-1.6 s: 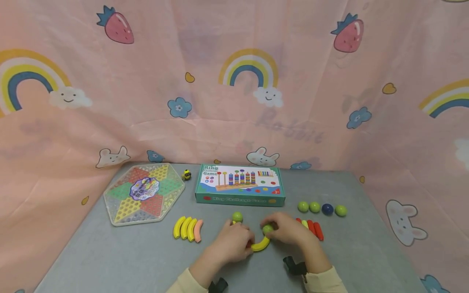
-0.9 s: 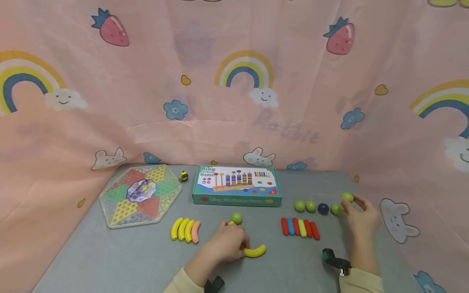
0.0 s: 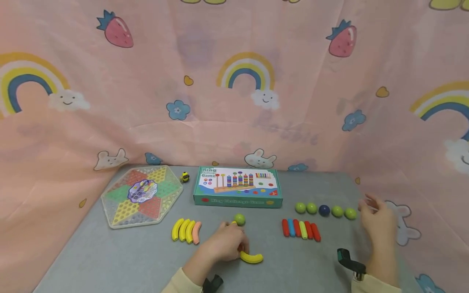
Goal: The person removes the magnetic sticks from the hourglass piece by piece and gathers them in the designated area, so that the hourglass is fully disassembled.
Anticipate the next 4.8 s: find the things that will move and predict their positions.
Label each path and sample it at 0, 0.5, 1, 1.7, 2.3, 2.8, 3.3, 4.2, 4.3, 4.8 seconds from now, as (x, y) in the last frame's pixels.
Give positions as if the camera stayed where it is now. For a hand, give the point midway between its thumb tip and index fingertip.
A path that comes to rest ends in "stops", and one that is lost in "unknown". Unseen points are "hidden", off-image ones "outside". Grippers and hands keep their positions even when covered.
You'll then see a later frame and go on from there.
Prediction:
green magnetic ball: (240, 219) (242, 219) (256, 226) (257, 230) (337, 193) (363, 211) (358, 210) stops
curved yellow magnetic stick: (251, 259) (249, 259) (240, 265) (241, 264) (240, 264) (240, 264) (240, 264) (224, 249) (227, 249) (235, 239)
curved yellow magnetic stick: (233, 225) (233, 228) (242, 230) (242, 230) (241, 230) (241, 231) (241, 230) (254, 235) (257, 236) (260, 235)
red magnetic ball: (239, 248) (236, 247) (237, 247) (238, 242) (238, 243) (238, 243) (238, 243) (238, 233) (241, 234) (247, 233)
left hand: (250, 252) (243, 238) (250, 233) (253, 239) (253, 239) (253, 239) (252, 237) (243, 235) (244, 235) (246, 242)
right hand: (367, 196) (288, 193) (258, 225) (260, 227) (343, 189) (371, 206) unknown

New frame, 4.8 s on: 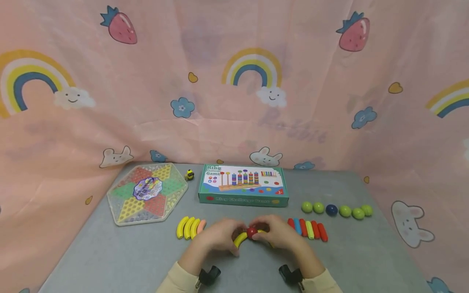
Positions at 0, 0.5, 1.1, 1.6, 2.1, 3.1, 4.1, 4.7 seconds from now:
curved yellow magnetic stick: (240, 238) (240, 239) (232, 233) (210, 228) (209, 229) stops
curved yellow magnetic stick: (265, 235) (271, 241) (271, 240) (271, 241) (263, 241) (250, 239) stops
red magnetic ball: (252, 233) (256, 227) (258, 225) (258, 226) (263, 222) (279, 209) (293, 208) (293, 208)
left hand: (251, 242) (249, 245) (242, 238) (220, 234) (248, 234) (257, 234) (261, 231) (261, 239)
right hand: (256, 230) (260, 225) (263, 224) (263, 224) (266, 219) (283, 208) (303, 201) (298, 200)

